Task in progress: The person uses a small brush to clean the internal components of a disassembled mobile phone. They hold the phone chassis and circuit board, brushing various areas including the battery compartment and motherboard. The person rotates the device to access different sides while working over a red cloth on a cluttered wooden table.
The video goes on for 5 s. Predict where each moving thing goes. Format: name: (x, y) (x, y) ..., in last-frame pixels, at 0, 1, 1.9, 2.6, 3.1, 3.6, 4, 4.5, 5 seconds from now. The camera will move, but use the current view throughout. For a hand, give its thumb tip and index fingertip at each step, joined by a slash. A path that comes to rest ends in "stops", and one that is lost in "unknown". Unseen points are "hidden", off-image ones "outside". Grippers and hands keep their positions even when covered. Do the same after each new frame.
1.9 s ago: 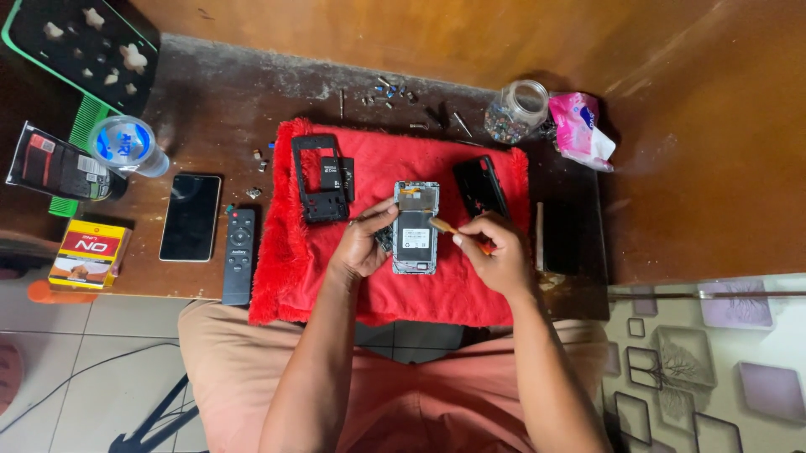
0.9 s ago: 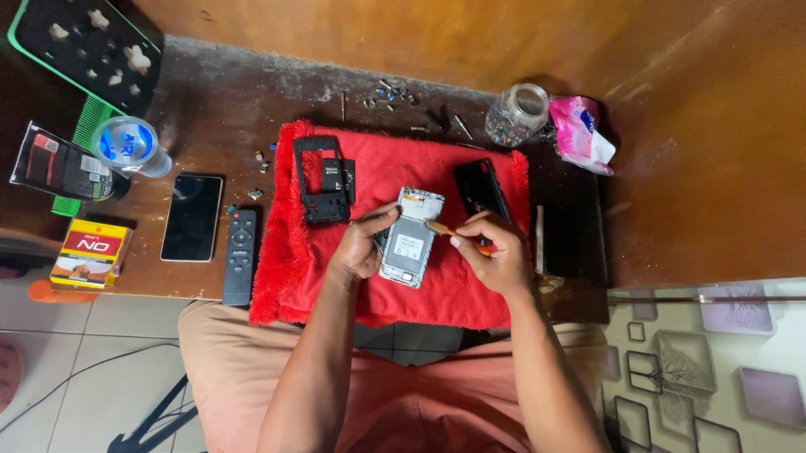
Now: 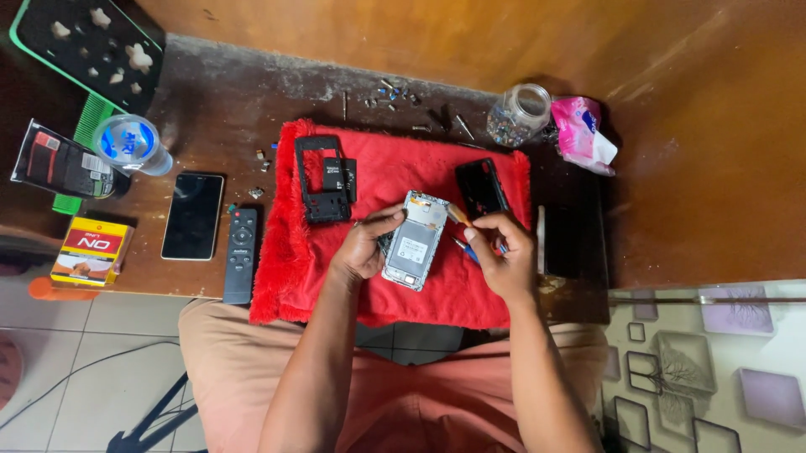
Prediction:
small orange brush: (474, 229) (472, 201) (446, 227) (442, 208) (449, 209) (478, 227) (486, 243) (496, 265) (507, 288)
left hand: (403, 218)/(408, 208) (411, 222)/(413, 210) (413, 221)/(415, 209) (415, 229)/(418, 209) (414, 227)/(419, 207) (406, 222)/(409, 207) (408, 223)/(410, 206) (424, 238)/(430, 219) (360, 209)/(377, 199)
right hand: (467, 231)/(473, 224) (471, 206)/(475, 202) (442, 228)/(441, 221) (444, 213)/(447, 213) (447, 214)/(452, 212) (477, 232)/(482, 226) (454, 252)/(456, 247) (434, 223)/(434, 194) (437, 224)/(441, 195)

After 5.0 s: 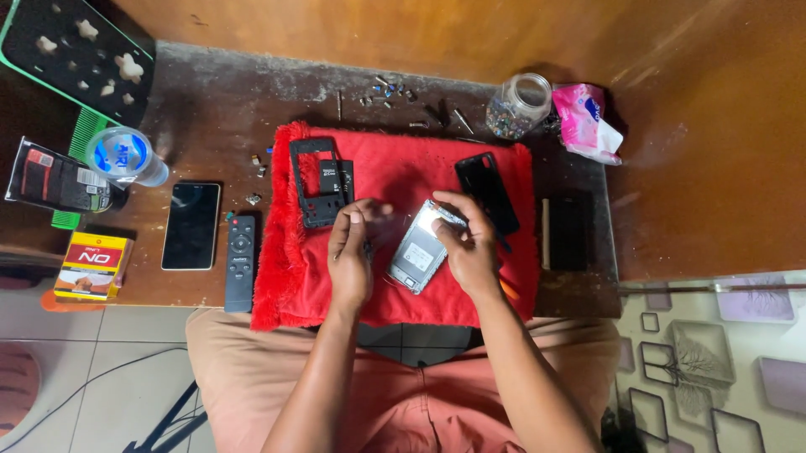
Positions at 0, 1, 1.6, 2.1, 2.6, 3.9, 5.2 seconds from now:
silver phone chassis: (423, 248) (425, 246) (425, 242) (438, 241) (417, 243) (418, 236) (418, 236)
small orange brush: (508, 288) (508, 288) (508, 288) (508, 288) hidden (463, 245) (393, 245)
small blue-green circuit board: hidden (385, 255) (376, 251) (357, 238) (368, 238) stops
left hand: (355, 211)/(371, 200) (370, 274)/(383, 220) (373, 252)/(370, 219) (366, 238)/(360, 225) (334, 242)/(369, 213) (321, 237)/(376, 211) (314, 230)/(377, 215)
right hand: (434, 223)/(436, 194) (431, 235)/(427, 219) (444, 226)/(443, 204) (466, 224)/(479, 198) (432, 221)/(439, 192) (471, 255)/(470, 250) (407, 259)/(406, 257)

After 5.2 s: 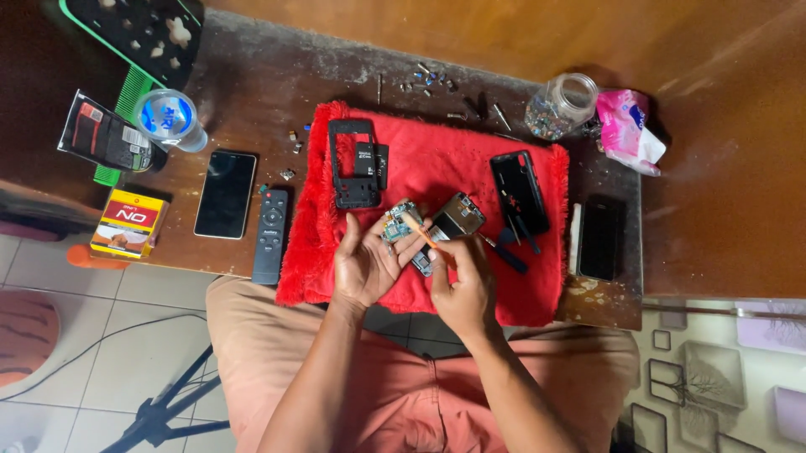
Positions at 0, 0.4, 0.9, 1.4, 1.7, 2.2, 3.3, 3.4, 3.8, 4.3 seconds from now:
small orange brush: (423, 234) (420, 234) (427, 227) (410, 247) (436, 228) (423, 236) (436, 238) (435, 237) (440, 237) (419, 247)
left hand: (343, 212)/(407, 202) (339, 213)/(408, 202) (337, 216)/(407, 205) (329, 216)/(411, 203) stops
right hand: (434, 250)/(433, 248) (429, 247)/(430, 246) (437, 240)/(440, 238) (420, 255)/(421, 253) (445, 241)/(449, 238) (433, 250)/(438, 249) (447, 249)/(450, 247) (446, 249)/(450, 248) (447, 247)/(451, 246) (429, 255)/(432, 253)

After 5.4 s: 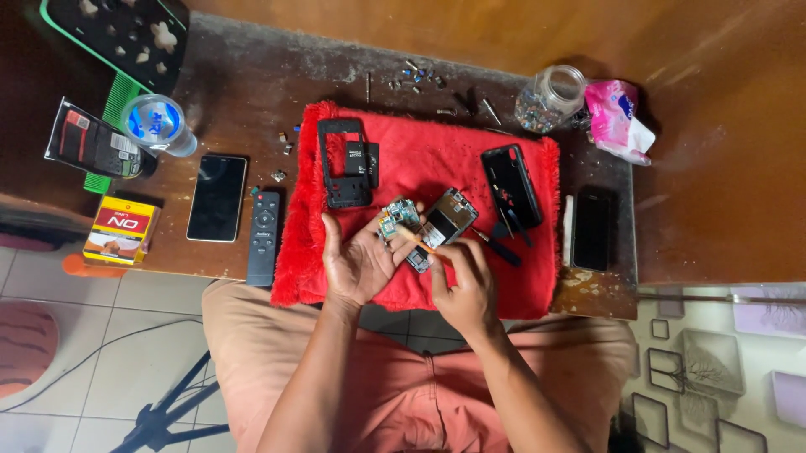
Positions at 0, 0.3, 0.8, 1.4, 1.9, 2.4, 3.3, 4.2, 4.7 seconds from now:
small orange brush: (424, 245) (412, 250) (438, 238) (435, 242) (455, 221) (444, 227) (406, 248) (424, 244) (515, 235)
left hand: (312, 213)/(402, 200) (312, 214)/(402, 199) (314, 215)/(403, 200) (316, 216)/(404, 200) (324, 215)/(409, 203) (324, 217)/(407, 207) (322, 213)/(409, 203) (319, 214)/(409, 200) (380, 253)/(411, 198)
right hand: (431, 254)/(434, 251) (420, 259)/(425, 256) (447, 249)/(452, 247) (444, 251)/(447, 248) (463, 229)/(468, 228) (446, 235)/(451, 233) (415, 256)/(418, 254) (433, 255)/(436, 255) (482, 240)/(489, 238)

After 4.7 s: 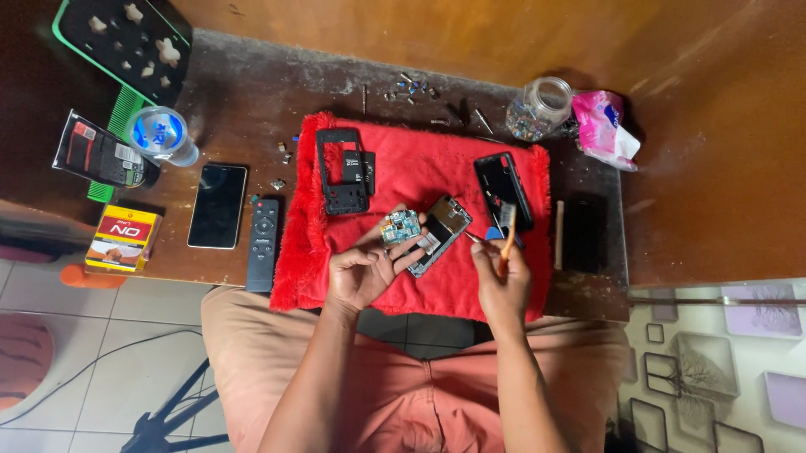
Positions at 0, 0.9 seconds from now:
small orange brush: (508, 242) (413, 255)
left hand: (375, 261)/(405, 207) (358, 242)/(398, 216)
right hand: (475, 247)/(482, 245) (422, 264)/(422, 258)

